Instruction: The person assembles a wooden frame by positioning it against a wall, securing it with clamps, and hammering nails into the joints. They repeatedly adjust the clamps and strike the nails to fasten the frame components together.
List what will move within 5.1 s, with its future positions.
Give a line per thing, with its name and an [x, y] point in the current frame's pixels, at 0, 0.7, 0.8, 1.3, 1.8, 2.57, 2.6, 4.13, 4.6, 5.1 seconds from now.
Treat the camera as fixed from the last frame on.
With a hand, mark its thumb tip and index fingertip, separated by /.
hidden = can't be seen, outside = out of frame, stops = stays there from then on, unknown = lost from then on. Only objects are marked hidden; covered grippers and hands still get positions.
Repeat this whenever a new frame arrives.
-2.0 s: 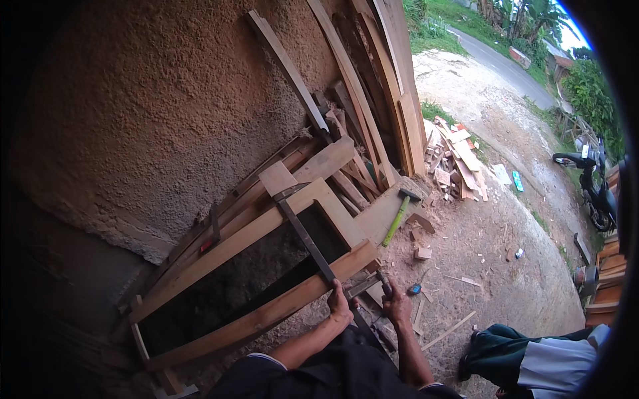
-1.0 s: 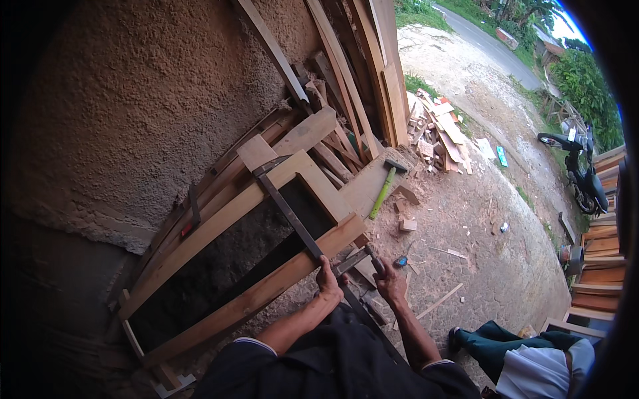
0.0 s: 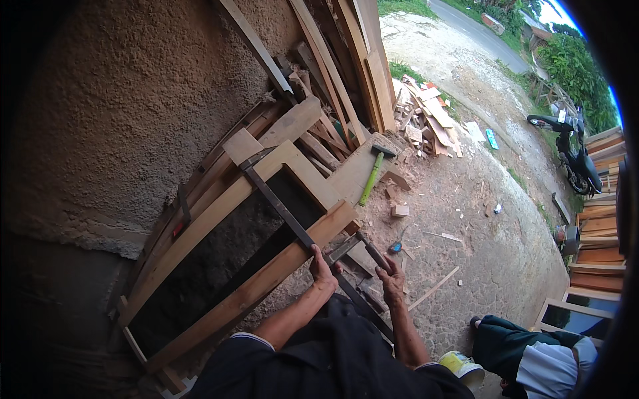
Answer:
long metal bar clamp: [323, 258] [325, 257] [327, 251] [343, 175] [339, 164] [347, 166] [349, 165] [293, 172] stops
wooden window frame with glass pane: [226, 254] [226, 254] [226, 254] [226, 254] [226, 254] [226, 254] [226, 254] [255, 258] [278, 232] [363, 243]
left hand: [311, 246]/[331, 251] [310, 243]/[331, 248] [313, 237]/[334, 243] [337, 169]/[348, 175] [275, 250]/[273, 237] [254, 317]/[259, 312] [253, 320]/[258, 315] [164, 310]/[177, 299] [152, 237]/[160, 216] [283, 203]/[270, 146]
right hand: [377, 267]/[384, 255] [377, 289]/[394, 272] [368, 306]/[377, 289] [391, 232]/[400, 231] [383, 208]/[392, 207] [398, 196]/[401, 189] [401, 193]/[404, 186] [186, 226]/[205, 224] [152, 237]/[189, 224] outside

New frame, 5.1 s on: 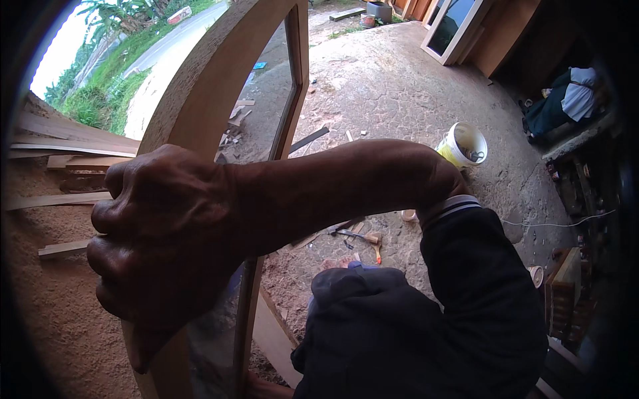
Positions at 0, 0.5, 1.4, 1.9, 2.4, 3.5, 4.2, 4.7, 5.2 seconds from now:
wooden window frame with glass pane: [235, 219] [263, 158] [352, 67] [328, 26] outside outside outside outside outside
left hand: [134, 261]/[124, 258] [174, 161]/[158, 164] [315, 23]/[285, 34] outside outside outside outside outside outside
right hand: [157, 358]/[136, 273] [237, 144]/[294, 78] [393, 3]/outside outside outside outside outside outside outside

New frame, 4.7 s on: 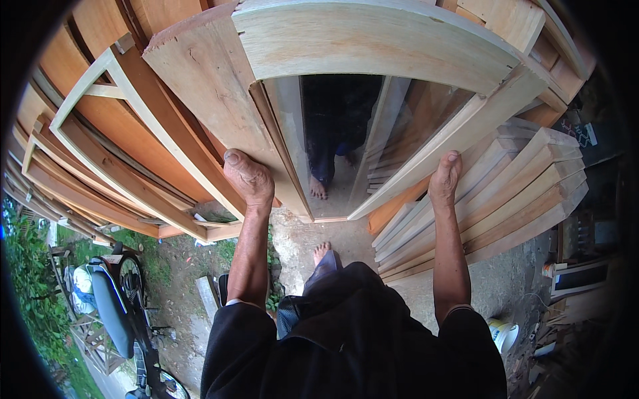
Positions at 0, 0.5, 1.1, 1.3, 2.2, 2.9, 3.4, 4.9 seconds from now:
wooden window frame with glass pane: [354, 140] [341, 109] [339, 88] [350, 105] stops
wooden window frame with glass pane: [519, 229] [519, 229] [519, 229] [519, 229] [519, 229] [505, 237] [500, 255] [492, 307]
left hand: [227, 155]/[243, 165] [241, 98]/[252, 116] [299, 84]/[260, 71] [296, 88]/[256, 74] [466, 253]/[464, 233] [468, 247]/[460, 241] [461, 256]/[452, 251] [416, 290]/[409, 293]
right hand: [451, 153]/[438, 153] [426, 101]/[417, 104] [404, 71]/[409, 77] [398, 75]/[413, 78] [464, 277]/[463, 270] [518, 217]/[528, 208] [514, 227]/[521, 218] [520, 318]/[520, 296]

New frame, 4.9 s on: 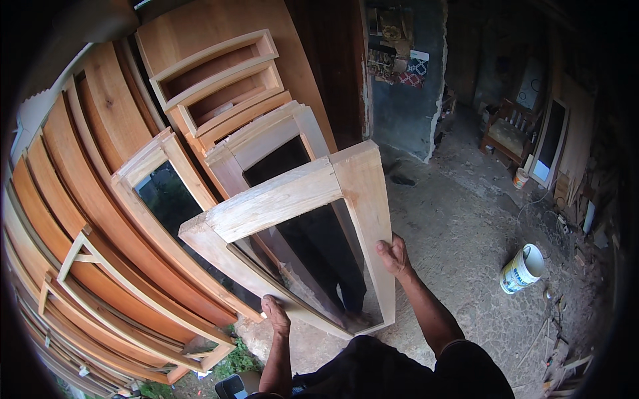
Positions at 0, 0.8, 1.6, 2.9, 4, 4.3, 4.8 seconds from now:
wooden window frame with glass pane: [310, 261] [319, 280] [569, 222] [595, 299] hidden hidden hidden
left hand: [265, 296]/[275, 304] [311, 327]/[311, 317] [446, 283]/[446, 286] [591, 265]/[587, 250] unknown
right hand: [376, 244]/[374, 229] [400, 289]/[398, 281] unknown

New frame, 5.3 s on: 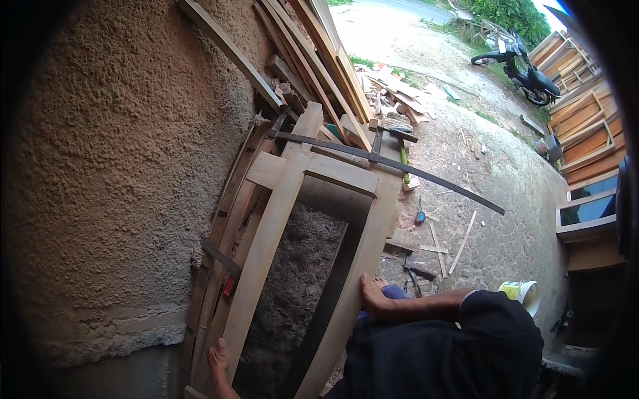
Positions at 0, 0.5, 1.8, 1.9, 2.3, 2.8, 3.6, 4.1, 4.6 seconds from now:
wooden window frame with glass pane: [300, 289] [288, 295] [308, 281] stops
try square with red handle: [230, 265] [230, 265] [266, 244] [327, 235] [377, 207] [367, 195] [374, 200] stops
hammer with green handle: [404, 160] [404, 160] [404, 160] [404, 160] [404, 160] [404, 160] [404, 160] [406, 152] [422, 144]
left hand: [219, 338]/[222, 351] [222, 328]/[223, 334] [294, 259]/[274, 256] [353, 254]/[334, 248] [396, 240]/[376, 223] [393, 230]/[380, 206] [392, 234]/[384, 208] stops
right hand: [364, 276]/[358, 282] [365, 276]/[356, 293] [390, 240]/[380, 238] [382, 241]/[373, 235] [402, 217]/[394, 209] [391, 208]/[383, 199] [394, 156]/[401, 157] [396, 160]/[405, 155] [413, 152]/[417, 151]

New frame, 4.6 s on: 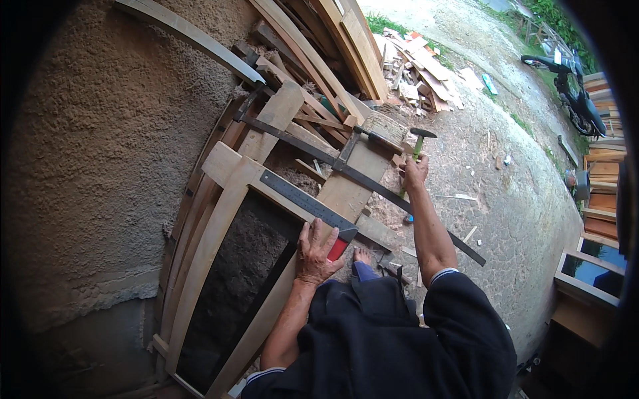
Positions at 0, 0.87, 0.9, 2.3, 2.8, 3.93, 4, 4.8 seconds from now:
try square with red handle: [327, 214] [323, 219] [322, 221] [310, 234] [311, 236] [309, 231] [311, 227] [321, 213]
hammer with green handle: [416, 153] [356, 201] [353, 200] [341, 198] [338, 196] [334, 180] [346, 190] [351, 210]
left hand: [342, 256]/[337, 229] [343, 264]/[335, 237] [340, 267]/[332, 241] [331, 276]/[321, 254] [332, 276]/[321, 253] [331, 273]/[323, 249] [333, 271]/[325, 246] [342, 257]/[335, 230]
right hand: [407, 156]/[413, 155] [366, 209]/[361, 199] [364, 209]/[359, 198] [352, 203]/[346, 187] [350, 204]/[344, 191] [332, 190]/[334, 184] [341, 201]/[344, 199] [351, 228]/[345, 220]

